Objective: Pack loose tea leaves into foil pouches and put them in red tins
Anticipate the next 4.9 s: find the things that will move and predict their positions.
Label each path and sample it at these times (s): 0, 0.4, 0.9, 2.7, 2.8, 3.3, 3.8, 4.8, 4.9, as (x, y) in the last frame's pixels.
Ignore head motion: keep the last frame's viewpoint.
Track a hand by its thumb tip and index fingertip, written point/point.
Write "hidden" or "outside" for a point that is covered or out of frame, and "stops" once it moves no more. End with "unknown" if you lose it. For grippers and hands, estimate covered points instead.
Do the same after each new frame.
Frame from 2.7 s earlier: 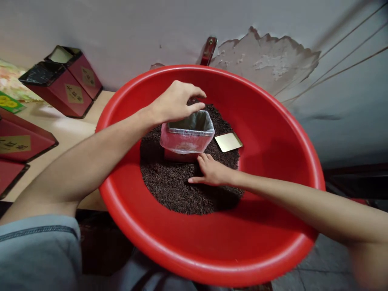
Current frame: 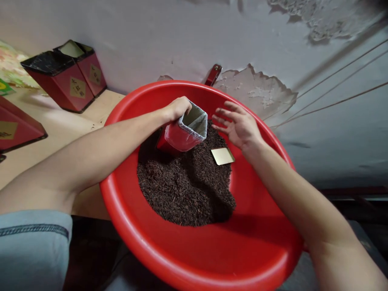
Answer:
left hand: (188, 112)/(188, 111) (188, 116)/(190, 113) (189, 118)/(192, 114) (192, 115)/(193, 117) (191, 115)/(192, 118) (191, 119)/(193, 119) (198, 114)/(196, 116) stops
right hand: (221, 114)/(220, 105) (194, 139)/(192, 139) (187, 171)/(189, 154) (195, 167)/(193, 158) (193, 172)/(193, 166) (190, 176)/(197, 177) (240, 96)/(218, 110) (205, 151)/(203, 146) (196, 160)/(195, 155)

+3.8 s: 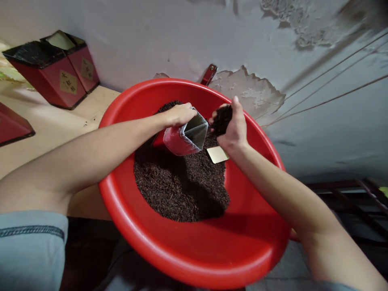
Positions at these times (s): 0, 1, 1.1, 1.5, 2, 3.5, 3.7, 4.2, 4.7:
handful of tea leaves: hidden hidden hidden hidden hidden hidden hidden (212, 141) (203, 106)
right hand: (235, 95)/(214, 108) (201, 149)/(199, 144) (193, 158)/(192, 153) (186, 163)/(188, 168) (214, 127)/(212, 139) (188, 149)/(190, 150) (185, 163)/(194, 168) (205, 126)/(208, 136) (220, 78)/(198, 93)

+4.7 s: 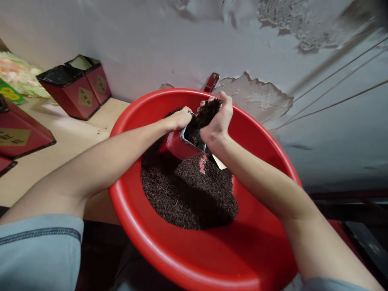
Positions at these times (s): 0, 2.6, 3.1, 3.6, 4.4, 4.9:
handful of tea leaves: hidden hidden hidden hidden (232, 121) (210, 113)
right hand: (221, 86)/(201, 101) (231, 89)/(213, 106) (220, 103)/(214, 114) (193, 164)/(196, 168) (239, 100)/(227, 115) (230, 92)/(213, 104)

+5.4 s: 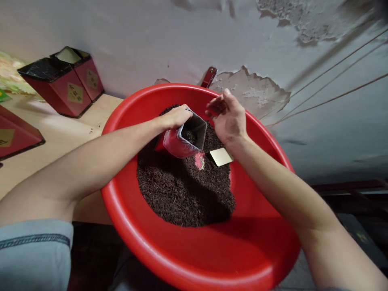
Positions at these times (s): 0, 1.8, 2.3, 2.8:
red tin with plastic liner: (184, 136) hidden (175, 131) (177, 133)
handful of tea leaves: hidden (210, 101) (195, 94) hidden
right hand: (224, 90)/(219, 102) (222, 69)/(204, 91) (209, 69)/(195, 88) (201, 123)/(202, 130)

